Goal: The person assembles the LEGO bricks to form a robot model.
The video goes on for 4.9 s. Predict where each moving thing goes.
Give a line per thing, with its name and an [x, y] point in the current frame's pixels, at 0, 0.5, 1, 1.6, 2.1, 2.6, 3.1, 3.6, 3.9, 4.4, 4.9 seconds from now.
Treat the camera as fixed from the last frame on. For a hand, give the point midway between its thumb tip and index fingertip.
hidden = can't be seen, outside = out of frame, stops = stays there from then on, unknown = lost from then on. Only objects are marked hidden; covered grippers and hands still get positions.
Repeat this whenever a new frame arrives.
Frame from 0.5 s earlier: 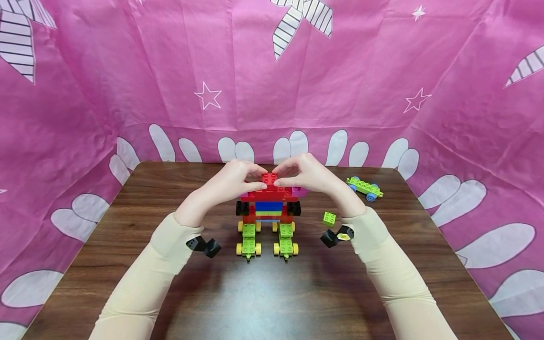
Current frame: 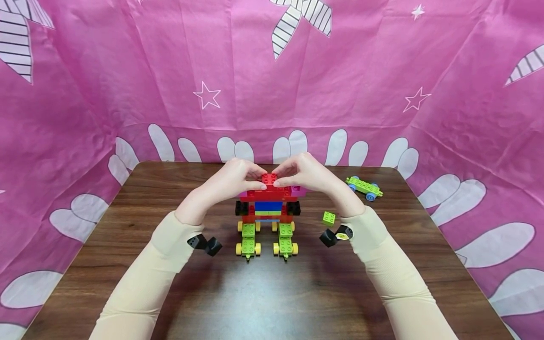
right hand: [277, 181] [277, 181] [277, 182] [277, 183] [277, 183] [277, 182] [278, 181] [297, 166] [324, 160] [332, 189] [336, 209]

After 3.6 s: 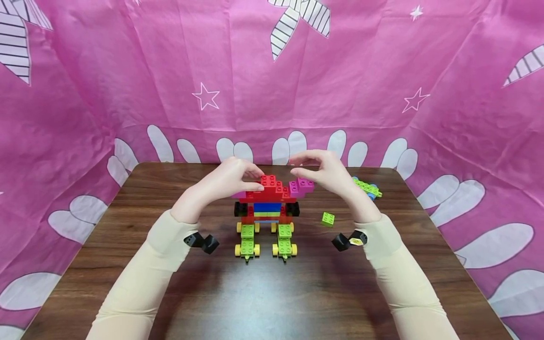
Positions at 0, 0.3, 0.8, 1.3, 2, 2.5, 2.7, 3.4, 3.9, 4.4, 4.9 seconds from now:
small lime green square brick: [328, 219] [328, 219] [328, 219] [328, 219] [327, 218] [327, 219] [327, 219] [326, 211] [324, 189] [316, 165] [299, 152]
right hand: [296, 167] [322, 161] [331, 190] [335, 210] [334, 218] [334, 221] [334, 222] [334, 211] [332, 189] [324, 166] [307, 152]

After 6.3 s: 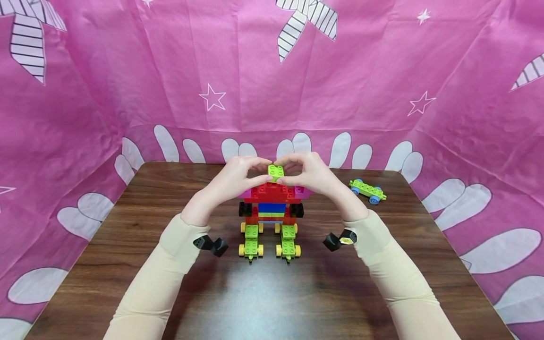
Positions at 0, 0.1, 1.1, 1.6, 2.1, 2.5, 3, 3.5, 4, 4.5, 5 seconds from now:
right hand: [280, 174] [280, 174] [283, 175] [282, 177] [282, 178] [281, 178] [282, 179] [282, 179] [285, 176] [311, 161] [343, 163]

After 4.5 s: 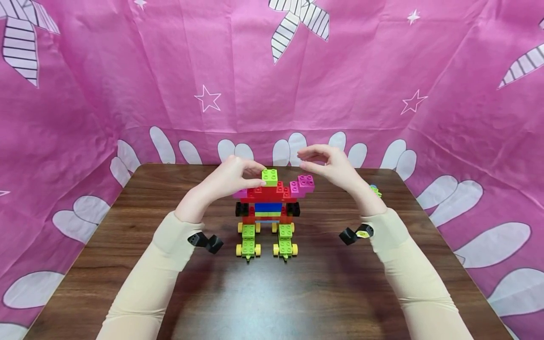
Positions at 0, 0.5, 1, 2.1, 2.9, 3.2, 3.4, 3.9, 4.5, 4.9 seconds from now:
green car base with blue wheels: [376, 191] [376, 191] [376, 191] [362, 184] [360, 184] [360, 183] [360, 183] [361, 184] [358, 188] [356, 190]
right hand: [305, 160] [338, 162] [358, 176] [369, 187] [371, 189] [370, 189] [371, 190] [371, 193] [367, 197] [365, 199]

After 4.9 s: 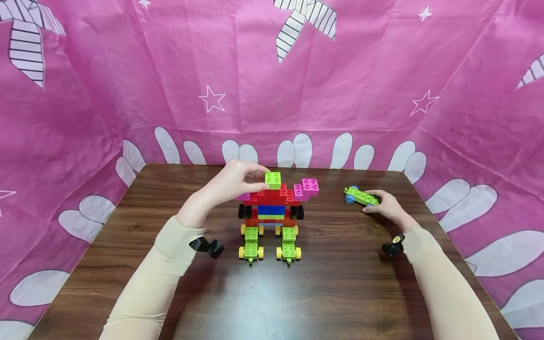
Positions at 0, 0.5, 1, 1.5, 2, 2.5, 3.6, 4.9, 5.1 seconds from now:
green car base with blue wheels: [361, 197] [360, 198] [357, 198] [350, 191] [335, 165] [308, 148] [276, 168] [273, 174] [273, 174]
left hand: [274, 182] [274, 182] [274, 181] [271, 177] [261, 157] [264, 143] [271, 161] [271, 171] [272, 172]
right hand: [372, 202] [371, 198] [368, 198] [361, 191] [345, 164] [316, 146] [282, 165] [278, 171] [277, 172]

